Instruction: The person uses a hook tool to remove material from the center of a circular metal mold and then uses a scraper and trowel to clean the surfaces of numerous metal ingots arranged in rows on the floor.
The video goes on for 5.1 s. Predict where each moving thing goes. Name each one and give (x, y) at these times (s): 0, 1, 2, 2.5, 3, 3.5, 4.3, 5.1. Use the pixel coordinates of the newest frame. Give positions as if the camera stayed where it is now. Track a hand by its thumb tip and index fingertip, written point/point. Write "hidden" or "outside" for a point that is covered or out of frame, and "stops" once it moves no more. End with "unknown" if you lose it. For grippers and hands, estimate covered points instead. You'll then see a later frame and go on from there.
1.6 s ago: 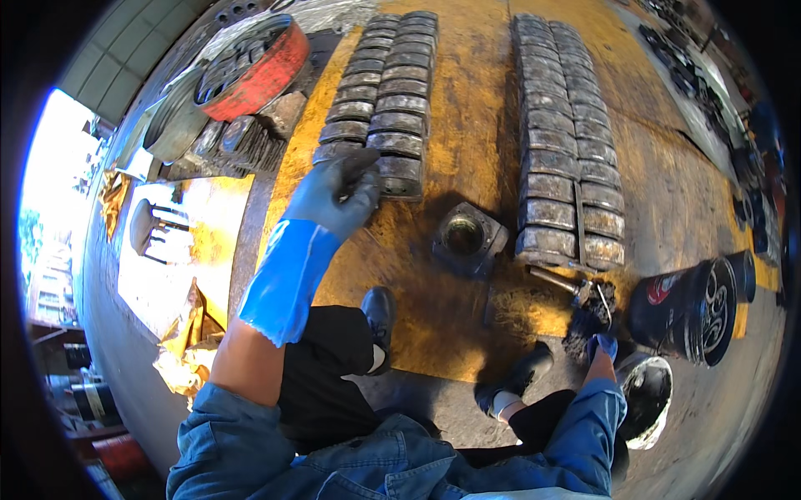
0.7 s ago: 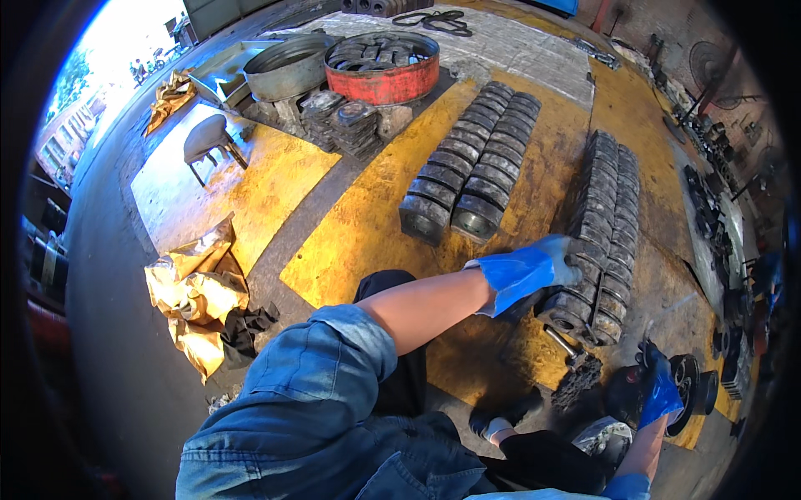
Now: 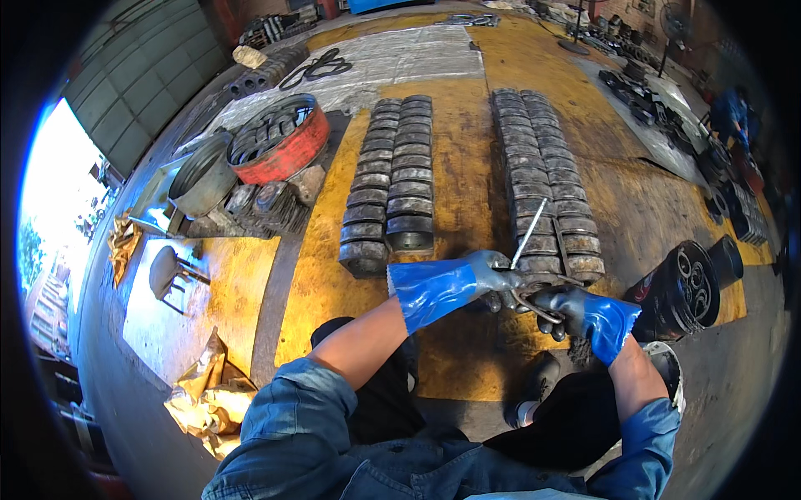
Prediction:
bent metal hook tool: (519, 256) (509, 246) (458, 297) (479, 269) (519, 240) (525, 235) (518, 244) (465, 259)
left hand: (520, 279)/(518, 281) (514, 269)/(518, 268) (450, 187)/(498, 200) (488, 207)/(525, 199) (489, 216)/(526, 206) (496, 236)/(517, 217) (497, 234)/(523, 224) (443, 193)/(492, 194)
right hand: (541, 296)/(531, 307) (531, 306)/(530, 300) (502, 327)/(494, 317) (528, 300)/(521, 295) (551, 290)/(545, 282) (555, 292)/(549, 286) (538, 302)/(535, 297) (512, 307)/(506, 302)

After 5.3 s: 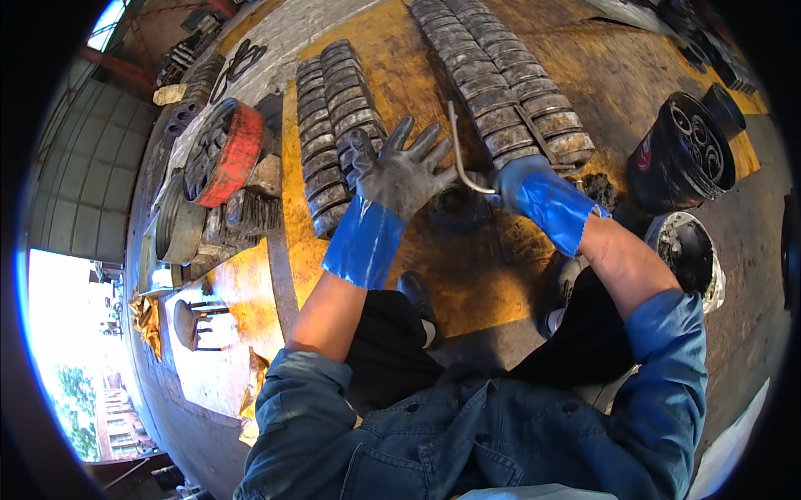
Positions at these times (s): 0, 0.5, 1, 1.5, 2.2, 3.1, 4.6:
bent metal hook tool: (459, 162) (471, 166) (511, 174) (531, 213) (526, 224) (526, 243) (506, 236)
left hand: (353, 135)/(415, 117) (416, 135)/(437, 145) (485, 169)/(498, 166) (442, 215)/(442, 206) (442, 214)/(438, 218) (434, 226)/(430, 224) (431, 230)/(427, 227)
right hand: (512, 208)/(507, 199) (503, 206)/(499, 200) (506, 199)/(498, 195) (550, 209)/(522, 210) (541, 229)/(520, 224) (541, 251)/(519, 248) (511, 239)/(505, 250)

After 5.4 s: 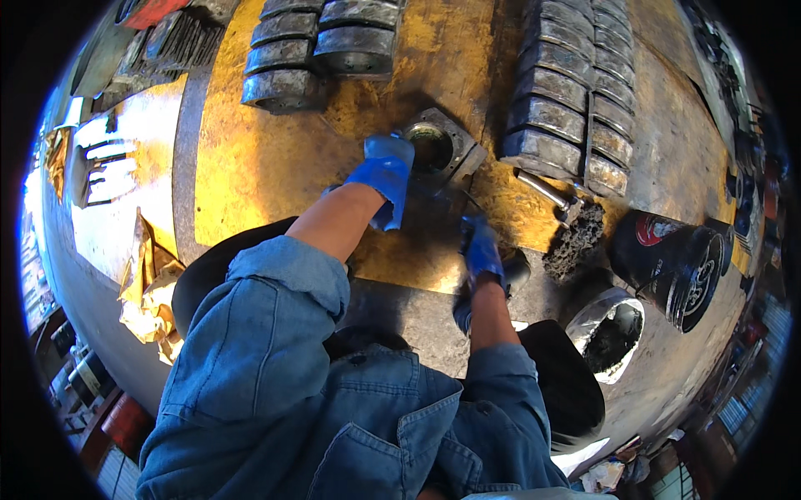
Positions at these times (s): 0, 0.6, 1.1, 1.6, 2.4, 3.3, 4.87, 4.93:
bent metal hook tool: (473, 201) (477, 205) (473, 201) (505, 207) (491, 193) (479, 185) (490, 190) (491, 189)
right hand: (481, 211)/(464, 219) (486, 213)/(471, 224) (473, 207)/(459, 218) (512, 224)/(495, 231) (494, 206)/(479, 215) (491, 192)/(476, 202) (493, 196)/(480, 205) (495, 198)/(482, 206)

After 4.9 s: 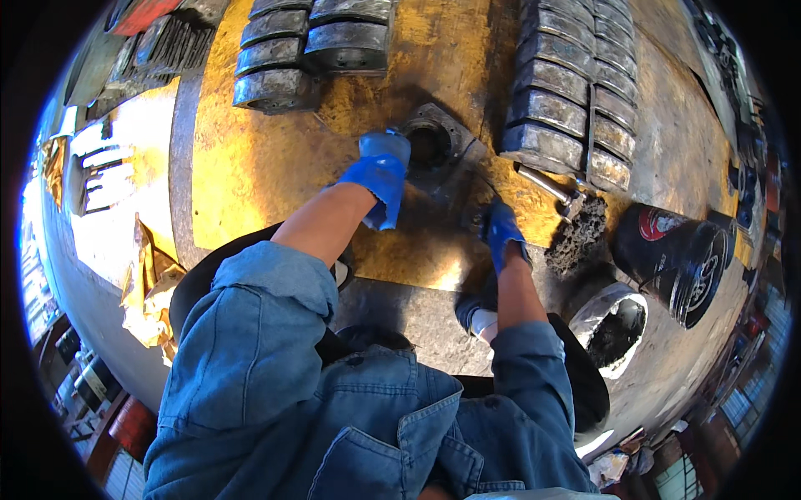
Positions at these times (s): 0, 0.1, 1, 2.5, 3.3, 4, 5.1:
bent metal hook tool: (489, 186) (490, 185) (474, 174) (472, 177) (576, 255) hidden (574, 257)
flat metal scraper with T-handle: (589, 131) (589, 131) (589, 131) (589, 131) (589, 131) (593, 131) (461, 211)
right hand: (492, 193)/(480, 202) (495, 194)/(482, 202) (483, 182)/(471, 191) (478, 181)/(465, 193) (597, 253)/(582, 254) (586, 175)/(599, 160) (450, 244)/(460, 228)

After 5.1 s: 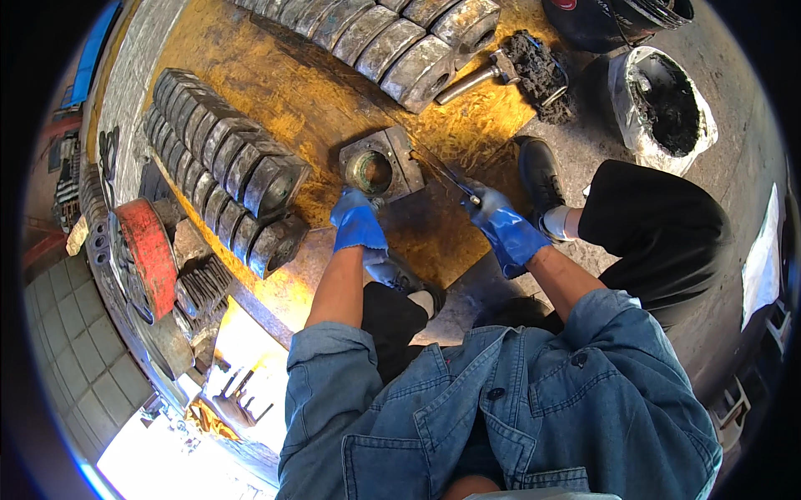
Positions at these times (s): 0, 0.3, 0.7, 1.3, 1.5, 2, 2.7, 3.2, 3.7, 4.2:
flat metal scraper with T-handle: (446, 174) (454, 171) (454, 172) (431, 177) (425, 175) (439, 193) (433, 162) (415, 198) (388, 136) (372, 141)
left hand: (377, 201)/(349, 196) (372, 203)/(351, 196) (375, 202)/(353, 197) (378, 201)/(349, 197) (372, 202)/(348, 198) (375, 203)/(349, 199) (371, 196)/(352, 191) (361, 195)/(355, 194) (369, 192)/(362, 188) (365, 174)/(368, 179)
right hand: (469, 201)/(463, 182) (472, 194)/(461, 177) (466, 190)/(457, 192) (428, 201)/(420, 203) (425, 198)/(415, 202) (443, 226)/(436, 228) (447, 194)/(450, 204) (433, 220)/(423, 225) (421, 154)/(413, 157) (388, 132)/(392, 131)

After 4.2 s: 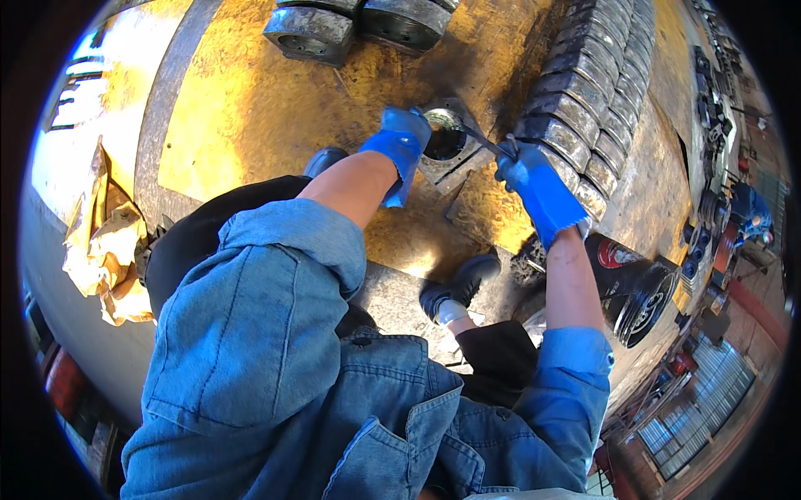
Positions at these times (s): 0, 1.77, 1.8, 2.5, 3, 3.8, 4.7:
flat metal scraper with T-handle: (481, 139) (471, 156) (477, 153) (598, 362) (541, 331) hidden (513, 172)
left hand: (417, 119)/(406, 120) (410, 123)/(402, 118) (409, 124)/(401, 118) (401, 134)/(396, 113) (395, 135)/(391, 105) (403, 111)/(393, 108) (398, 138)/(393, 129)
right hand: (500, 160)/(496, 159) (500, 185)/(485, 183) (507, 185)/(492, 184) (599, 372)/(590, 369) (514, 343)/(516, 340) (494, 383)/(495, 371) (547, 184)/(526, 188)

